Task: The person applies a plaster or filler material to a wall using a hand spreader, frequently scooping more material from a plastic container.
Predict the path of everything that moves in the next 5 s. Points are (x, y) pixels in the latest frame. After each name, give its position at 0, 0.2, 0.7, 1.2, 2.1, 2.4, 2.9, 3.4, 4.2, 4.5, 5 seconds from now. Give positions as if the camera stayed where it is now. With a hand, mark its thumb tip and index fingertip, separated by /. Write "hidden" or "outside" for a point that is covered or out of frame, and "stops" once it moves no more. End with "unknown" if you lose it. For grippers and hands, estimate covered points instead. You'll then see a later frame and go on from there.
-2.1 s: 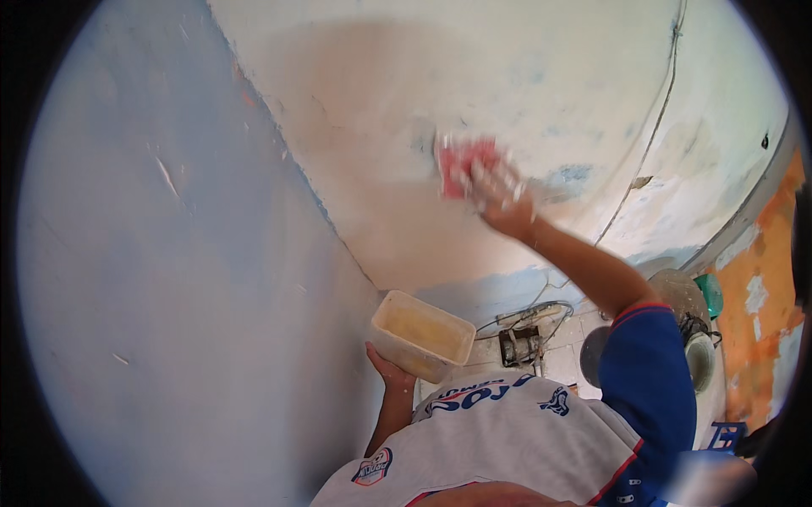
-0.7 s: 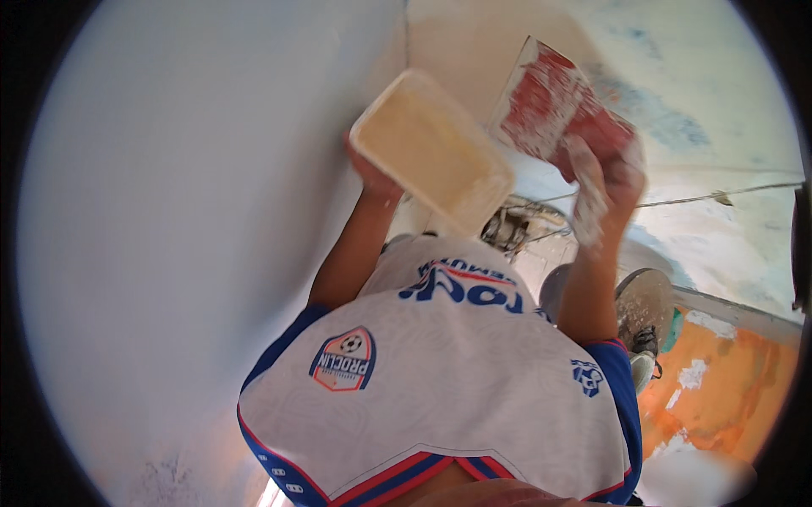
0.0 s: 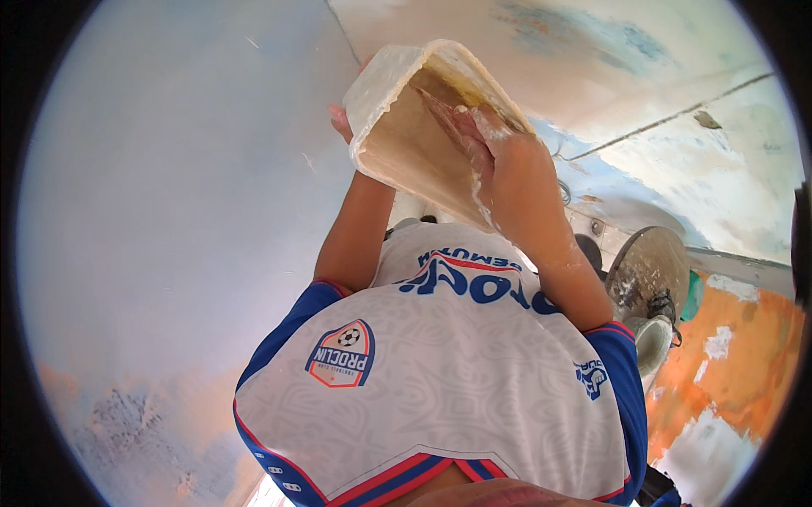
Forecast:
translucent plastic tub: (431, 127) (466, 151) (519, 226) (513, 205) (424, 144) (406, 142) (405, 128) (401, 124) (396, 137) stops
red plaster spreader: (459, 125) (501, 158) (540, 274) (570, 281) (564, 14) hidden outside outside outside outside outside
left hand: (319, 110)/(379, 63) (358, 130)/(411, 80) (426, 203)/(477, 138) (444, 199)/(484, 164) (351, 130)/(395, 112) (331, 127)/(376, 108) (334, 119)/(376, 100) (328, 111)/(371, 93) (325, 123)/(367, 107) stops
right hand: (476, 145)/(473, 117) (523, 181)/(515, 151) (567, 283)/(558, 254) (590, 287)/(582, 259) (583, 39)/(582, 7) unknown

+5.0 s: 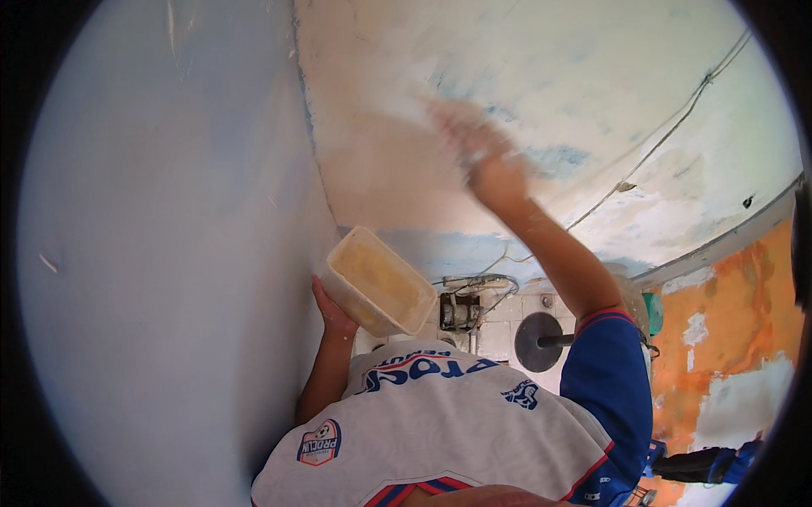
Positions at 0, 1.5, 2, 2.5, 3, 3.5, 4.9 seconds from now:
translucent plastic tub: (378, 284) (382, 304) (385, 280) (385, 283) (384, 287) (375, 295) (371, 302)
red plaster spreader: (459, 128) (472, 91) outside (498, 78) (426, 157) (418, 157) (401, 189)
left hand: (312, 275)/(346, 253) (318, 299)/(349, 278) (321, 282)/(352, 257) (324, 296)/(349, 269) (320, 294)/(347, 270) (309, 297)/(337, 272) (307, 304)/(336, 282)
right hand: (464, 148)/(448, 120) (472, 115)/(471, 85) outside (497, 100)/(494, 58) (427, 183)/(409, 161) (424, 183)/(401, 159) (407, 207)/(387, 190)

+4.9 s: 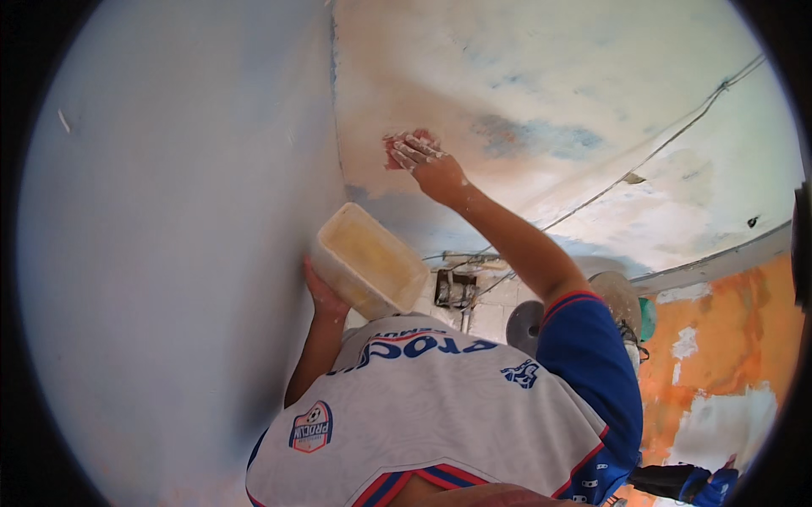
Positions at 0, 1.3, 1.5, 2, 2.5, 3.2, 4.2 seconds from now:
red plaster spreader: (410, 150) (532, 60) (567, 55) outside (454, 88) (537, 16) outside
right hand: (415, 169)/(396, 149) (540, 112)/(539, 77) (561, 90)/(566, 65) outside (471, 108)/(457, 77) (553, 35)/(540, 0) (532, 22)/outside

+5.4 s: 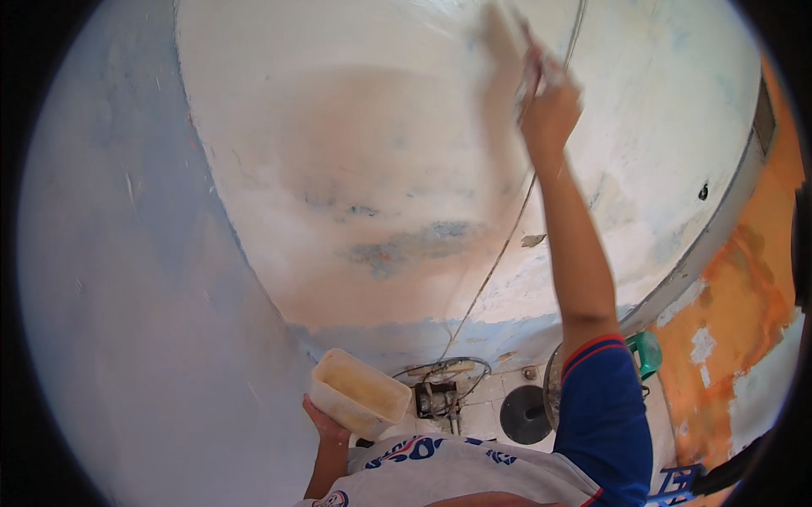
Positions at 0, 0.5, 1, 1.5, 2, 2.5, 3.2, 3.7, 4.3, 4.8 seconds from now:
translucent plastic tub: (359, 393) (391, 415) (403, 381) (391, 342) (346, 341) (331, 334) (345, 350) (346, 357) (340, 365) (332, 369)
red plaster spreader: (529, 51) (391, 298) (472, 322) (456, 377) (440, 355) (416, 376) (413, 404) (409, 413) (401, 423) (394, 426)
left hand: (304, 396)/(329, 376) (341, 431)/(355, 403) (345, 398)/(358, 364) (324, 363)/(345, 329) (265, 343)/(290, 308) (251, 324)/(278, 292) (276, 320)/(307, 297) (283, 332)/(312, 307) (281, 342)/(308, 313) (274, 352)/(295, 317)
right hand: (532, 66)/(538, 53) (395, 309)/(385, 300) (489, 331)/(482, 312) (483, 385)/(476, 375) (453, 351)/(453, 317) (431, 367)/(432, 336) (429, 393)/(428, 374) (429, 404)/(427, 387) (419, 414)/(416, 400) (411, 414)/(409, 400)

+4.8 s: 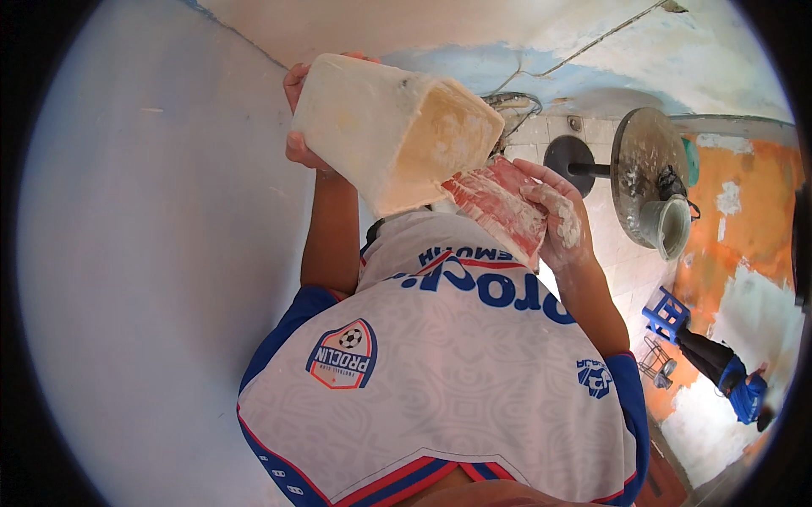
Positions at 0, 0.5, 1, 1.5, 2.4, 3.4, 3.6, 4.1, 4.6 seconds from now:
translucent plastic tub: (395, 131) (405, 126) (412, 128) (409, 121) (404, 118) (401, 119) (402, 114) (446, 130) (476, 152)
red plaster spreader: (500, 207) (510, 198) (488, 199) (470, 189) (463, 184) (480, 161) (522, 148) (612, 131) (620, 106)
left hand: (286, 139)/(307, 67) (307, 125)/(337, 64) (318, 120)/(351, 58) (327, 114)/(350, 72) (320, 114)/(347, 77) (325, 107)/(356, 81) (340, 110)/(370, 81) (393, 134)/(422, 103) (441, 168)/(457, 132)
right hand: (526, 187)/(515, 163) (538, 180)/(523, 154) (516, 178)/(502, 155) (503, 170)/(483, 144) (496, 166)/(473, 144) (519, 155)/(493, 123) (561, 154)/(544, 114) (634, 145)/(628, 114) (636, 116)/(621, 86)

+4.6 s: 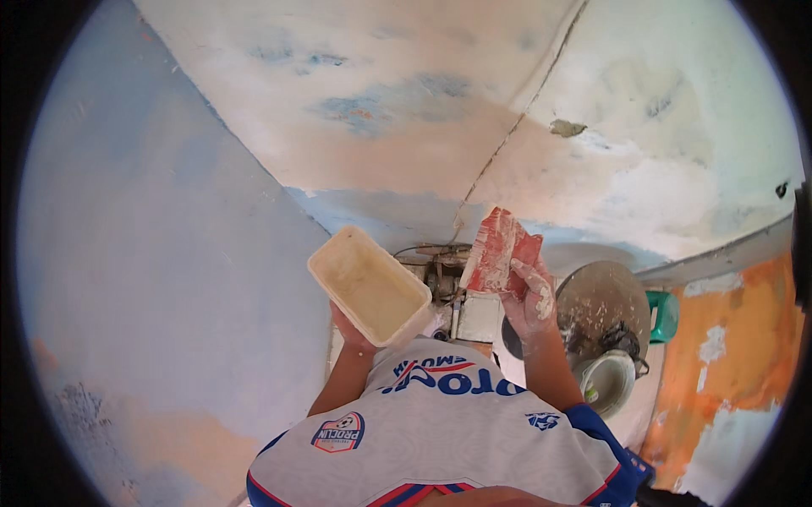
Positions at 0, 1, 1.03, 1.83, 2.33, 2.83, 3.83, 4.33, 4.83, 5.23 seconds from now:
translucent plastic tub: (370, 288) (249, 378) (245, 359) (288, 280) (286, 280) (287, 284) (289, 291) (292, 292) (294, 292) (300, 293)
red plaster spreader: (502, 253) hidden hidden outside (255, 82) (227, 63) outside outside outside outside
left hand: (335, 292)/(358, 268) (209, 399)/(220, 360) (204, 382)/(218, 341) (240, 291)/(266, 264) (237, 287)/(265, 260) unknown

